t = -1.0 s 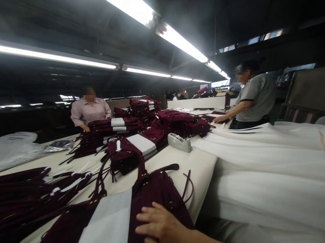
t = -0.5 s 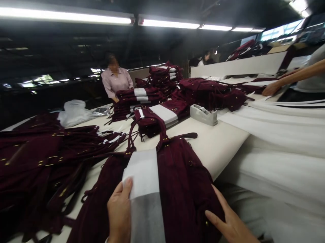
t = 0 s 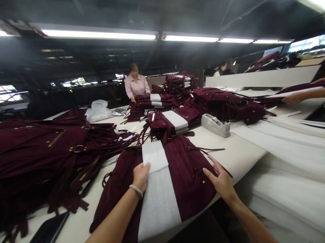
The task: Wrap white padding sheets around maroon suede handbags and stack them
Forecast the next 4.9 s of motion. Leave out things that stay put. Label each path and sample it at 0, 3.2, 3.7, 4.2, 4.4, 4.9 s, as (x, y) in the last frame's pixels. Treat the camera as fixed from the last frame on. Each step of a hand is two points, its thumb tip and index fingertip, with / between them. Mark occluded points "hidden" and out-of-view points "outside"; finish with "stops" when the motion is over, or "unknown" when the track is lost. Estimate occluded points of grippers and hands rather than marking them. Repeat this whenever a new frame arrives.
maroon suede handbag: (165, 177) (152, 178) (150, 180) (150, 177) (151, 175) (153, 172)
white padding sheet: (157, 189) (143, 132) stops
right hand: (204, 167)/(209, 156) (180, 198)/(185, 183) (178, 185)/(180, 181) (177, 185)/(179, 178) (177, 187)/(184, 178) (170, 180)/(171, 176)

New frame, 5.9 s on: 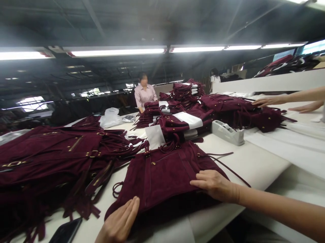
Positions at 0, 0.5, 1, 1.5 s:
left hand: (127, 218)/(141, 203) (121, 210)/(132, 203) (124, 218)/(134, 205) (127, 227)/(134, 200)
right hand: (198, 188)/(190, 186) (214, 183)/(212, 181) (220, 185)/(210, 184) (209, 196)/(202, 181)

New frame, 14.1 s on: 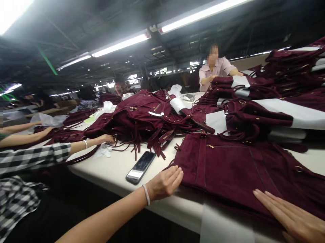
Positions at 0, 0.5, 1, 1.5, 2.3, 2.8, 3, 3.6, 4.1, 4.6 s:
maroon suede handbag: (236, 172) (239, 171) (236, 173) (236, 174) (233, 173) (236, 174) (233, 176) (219, 173) (221, 172) (230, 176)
left hand: (177, 181)/(184, 174) (202, 184)/(212, 174) (195, 181)/(210, 180) (198, 182)/(235, 183) (200, 189)/(237, 195) (287, 207)/(292, 192) (299, 229)/(309, 213) (290, 220)/(296, 206) (291, 224)/(304, 202) (300, 221)/(299, 201)

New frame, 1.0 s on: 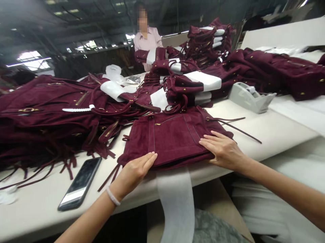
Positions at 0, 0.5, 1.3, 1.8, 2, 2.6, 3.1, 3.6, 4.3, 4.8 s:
maroon suede handbag: (174, 140) (173, 141) (171, 142) (173, 141) (173, 143) (165, 146) (166, 144) (174, 144) (166, 143) (169, 143)
left hand: (143, 165)/(156, 157) (146, 165)/(172, 149) (150, 169)/(175, 157) (199, 148)/(203, 137) (206, 158)/(211, 145) (203, 155)/(206, 143) (204, 157)/(208, 140) (207, 152)/(207, 140) (206, 144)/(206, 126) (202, 146)/(213, 131)
right hand: (209, 154)/(198, 144) (220, 154)/(205, 146) (233, 151)/(220, 143) (230, 164)/(225, 150) (231, 166)/(226, 152) (205, 132)/(212, 132) (220, 128)/(214, 133) (213, 131)/(209, 125) (207, 122)/(204, 127) (212, 130)/(211, 133)

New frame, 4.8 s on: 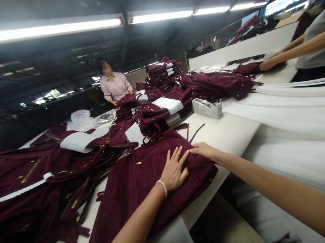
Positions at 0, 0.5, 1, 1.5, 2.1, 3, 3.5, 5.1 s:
maroon suede handbag: (152, 182) (161, 171) (159, 174) (155, 178) (155, 178) (159, 179) (155, 180) (164, 184)
left hand: (186, 170)/(189, 151) (184, 166)/(188, 150) (183, 167)/(191, 153) (186, 154)/(190, 154) (188, 153)/(189, 159) (203, 149)/(196, 147) (200, 146)/(190, 140) (103, 227)/(84, 221)
right hand: (189, 149)/(189, 153) (201, 161)/(200, 163) (202, 156)/(201, 157) (200, 166)/(202, 169) (194, 157)/(202, 158) (210, 154)/(213, 164) (209, 162)/(212, 166) (190, 154)/(186, 139)

